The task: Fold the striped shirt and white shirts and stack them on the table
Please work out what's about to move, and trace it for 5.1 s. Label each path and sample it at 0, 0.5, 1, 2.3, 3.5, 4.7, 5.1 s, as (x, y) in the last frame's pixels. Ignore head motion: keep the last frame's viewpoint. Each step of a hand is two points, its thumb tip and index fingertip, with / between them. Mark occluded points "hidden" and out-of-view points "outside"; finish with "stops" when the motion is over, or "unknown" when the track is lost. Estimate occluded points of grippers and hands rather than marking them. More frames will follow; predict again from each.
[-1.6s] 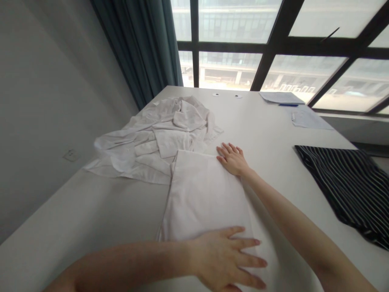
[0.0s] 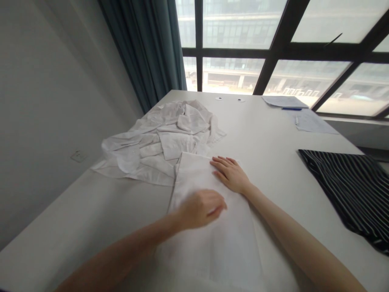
left hand: (220, 208)/(226, 211) (199, 176)/(201, 162) (195, 173)/(198, 161) (198, 152)/(196, 150) (193, 157)/(190, 161) (193, 157)/(191, 158) (195, 164)/(197, 157)
right hand: (215, 171)/(210, 163) (220, 168)/(215, 161) (228, 163)/(226, 160) (240, 165)/(241, 156) (249, 157)/(250, 158) (242, 161)/(240, 159) (239, 166)/(239, 157)

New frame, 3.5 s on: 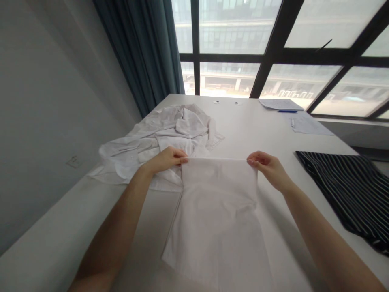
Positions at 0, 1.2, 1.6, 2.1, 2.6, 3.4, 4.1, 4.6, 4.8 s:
left hand: (191, 161)/(189, 166) (192, 162)/(190, 162) (194, 168)/(196, 161) (193, 155)/(196, 156) (194, 158)/(195, 157) (194, 159)/(191, 162) (193, 158)/(191, 161) (193, 158)/(191, 160) (192, 159)/(191, 157)
right hand: (247, 160)/(248, 161) (241, 164)/(238, 162) (238, 169)/(237, 160) (209, 214)/(199, 196) (201, 288)/(177, 253) (207, 266)/(194, 258) (195, 291)/(178, 265) (191, 281)/(174, 255) (214, 220)/(201, 209)

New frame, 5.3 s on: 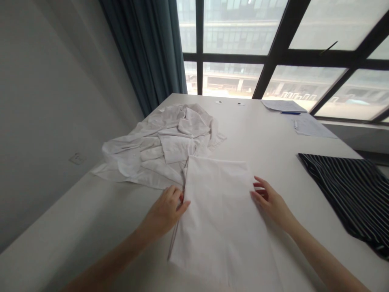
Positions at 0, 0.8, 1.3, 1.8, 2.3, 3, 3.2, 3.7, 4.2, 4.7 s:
folded white shirt: (221, 214) (236, 221) (233, 220) stops
left hand: (187, 200)/(183, 202) (196, 207)/(195, 205) (218, 226)/(229, 206) (204, 210)/(212, 194) (196, 204)/(205, 185) (207, 182)/(214, 174) (208, 183)/(214, 174) (208, 182)/(214, 174) (207, 182)/(214, 172) (218, 179)/(216, 165)
right hand: (253, 189)/(252, 179) (266, 198)/(268, 182) (241, 205)/(235, 187) (233, 228)/(226, 202) (213, 238)/(201, 210) (208, 242)/(196, 215) (205, 245)/(193, 219) (201, 267)/(186, 231) outside/(181, 257) outside/(182, 260)

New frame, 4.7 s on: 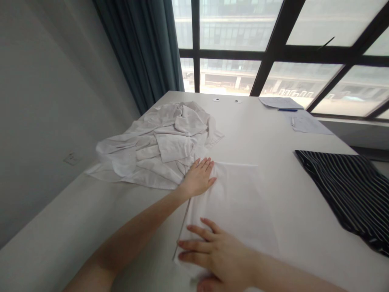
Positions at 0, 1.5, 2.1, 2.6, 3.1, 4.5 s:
folded white shirt: (229, 218) (229, 218) (228, 219) (230, 220) (232, 225) (231, 227)
left hand: (216, 177)/(213, 163) (218, 178)/(217, 163) (218, 177)/(217, 162) (218, 166)/(220, 156) (220, 165)/(216, 166) (206, 167)/(202, 169)
right hand: outside/(179, 260) (242, 175)/(244, 163) (256, 165)/(255, 164) (252, 172)/(253, 164) (266, 165)/(254, 165) (257, 181)/(251, 182)

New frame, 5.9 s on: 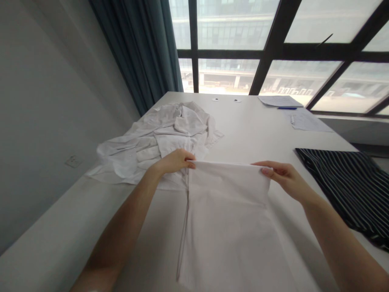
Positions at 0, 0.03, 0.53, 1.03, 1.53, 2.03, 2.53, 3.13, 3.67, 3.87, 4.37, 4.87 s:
folded white shirt: (231, 225) (231, 225) (231, 225) (231, 223) (232, 222) (235, 210) (236, 208) (237, 205) (234, 203) (233, 203) (237, 204) (237, 206)
left hand: (196, 167)/(193, 169) (196, 167)/(193, 169) (197, 160)/(189, 167) (199, 159)/(189, 164) (208, 163)/(204, 162) (212, 163)/(211, 160) (211, 159)/(209, 159) (215, 162)/(211, 159) (212, 161)/(209, 156) (211, 161)/(208, 160) unknown
right hand: (261, 169)/(251, 168) (261, 169)/(251, 168) (265, 168)/(253, 167) (265, 163)/(253, 163) (258, 177)/(250, 176) (255, 167)/(253, 165) (256, 163)/(260, 163) (262, 162)/(266, 165) (260, 163)/(262, 164) (254, 165)/(262, 163) (256, 165)/(263, 160) (259, 169)/(257, 156)

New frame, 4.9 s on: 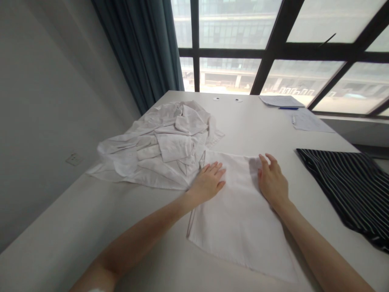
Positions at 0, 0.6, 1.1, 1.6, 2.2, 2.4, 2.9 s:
left hand: (223, 181)/(225, 170) (227, 189)/(228, 172) (243, 234)/(252, 212) (245, 271)/(262, 249) (242, 280)/(263, 261) (241, 278)/(259, 263) (215, 178)/(213, 160)
right hand: (259, 169)/(258, 156) (247, 174)/(243, 162) (245, 173)/(244, 161) (242, 165)/(243, 155) (260, 163)/(263, 155) (262, 169)/(257, 165) (258, 184)/(263, 168)

